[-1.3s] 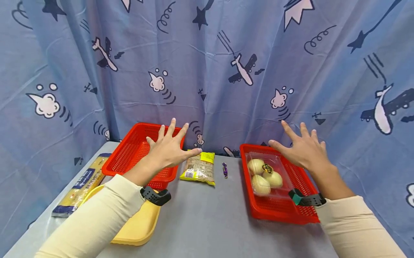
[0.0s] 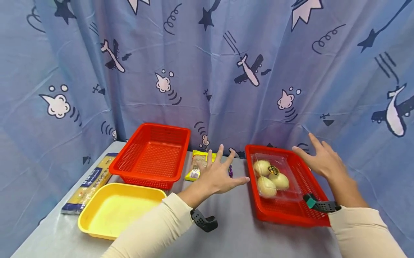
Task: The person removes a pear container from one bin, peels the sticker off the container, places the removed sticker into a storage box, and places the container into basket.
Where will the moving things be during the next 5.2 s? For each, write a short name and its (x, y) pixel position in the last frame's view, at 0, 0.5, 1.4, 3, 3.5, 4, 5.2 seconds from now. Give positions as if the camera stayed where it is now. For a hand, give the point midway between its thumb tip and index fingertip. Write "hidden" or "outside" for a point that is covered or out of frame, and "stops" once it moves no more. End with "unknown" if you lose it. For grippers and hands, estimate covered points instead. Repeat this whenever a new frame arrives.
clear plastic container of pears: (275, 178) (275, 178) (275, 178) (275, 178) hidden hidden (286, 175)
round black and gold sticker: (274, 171) (274, 171) (274, 171) (274, 171) hidden hidden (285, 167)
left hand: (248, 163) (260, 172) (271, 187) (273, 194) stops
right hand: (310, 140) (312, 149) (310, 166) unknown

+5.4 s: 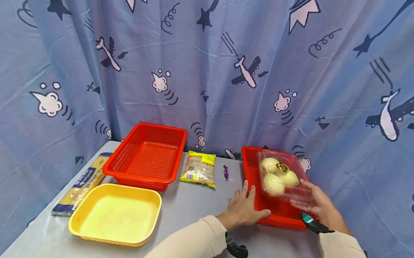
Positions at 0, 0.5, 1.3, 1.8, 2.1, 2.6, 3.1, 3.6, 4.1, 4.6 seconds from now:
clear plastic container of pears: (284, 176) (290, 174) (291, 167) (284, 167) (277, 168) (260, 168) (248, 169) (238, 174) (229, 180) (219, 186)
round black and gold sticker: (283, 167) (288, 165) (290, 157) (282, 155) (274, 154) (259, 153) (248, 154) (238, 160) (229, 167) (220, 175)
right hand: (305, 182) (313, 180) (319, 174) (311, 172) (304, 172) (290, 175) (280, 179) (271, 185) (259, 192) (246, 200)

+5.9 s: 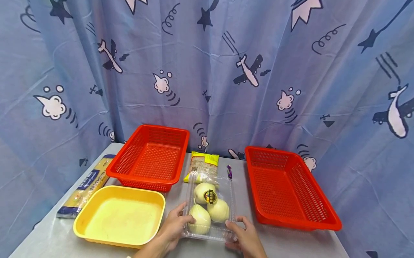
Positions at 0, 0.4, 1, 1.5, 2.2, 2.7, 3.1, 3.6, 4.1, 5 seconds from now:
right hand: (236, 220) (236, 221) (242, 213) (241, 194) (228, 181) (218, 183) (215, 187) (214, 191) (214, 191) (217, 194)

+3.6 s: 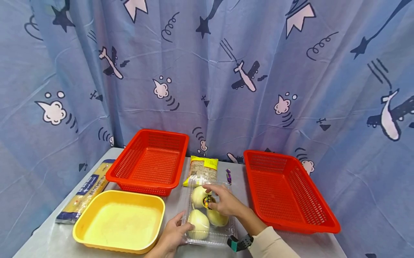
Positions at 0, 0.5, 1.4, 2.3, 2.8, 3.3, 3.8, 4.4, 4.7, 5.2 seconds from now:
left hand: (196, 218) (196, 218) (196, 218) (196, 218) (193, 212) (188, 203) (171, 194) (146, 195) (134, 195) (120, 197)
right hand: (213, 194) (213, 195) (216, 198) (220, 199) stops

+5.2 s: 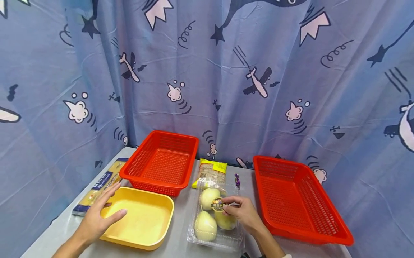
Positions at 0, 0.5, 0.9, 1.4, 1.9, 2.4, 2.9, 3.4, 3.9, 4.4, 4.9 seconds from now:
round black and gold sticker: (218, 205) (218, 205) (218, 205) (219, 205) (219, 205) (222, 200) (220, 194) (209, 184) (189, 180) (168, 179) (153, 185)
left hand: (133, 193) (122, 199) (121, 207) (120, 212) stops
right hand: (229, 204) (229, 203) (229, 204) (229, 204) (231, 204) (234, 199) (232, 193) (221, 186) (202, 182) (180, 181) (164, 186)

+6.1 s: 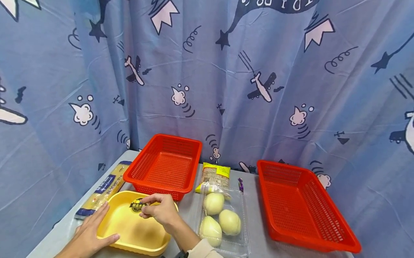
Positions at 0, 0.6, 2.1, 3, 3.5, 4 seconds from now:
round black and gold sticker: (137, 205) (135, 211) (137, 223) stops
right hand: (148, 206) (145, 212) (148, 218) (156, 211) (161, 201) (172, 194)

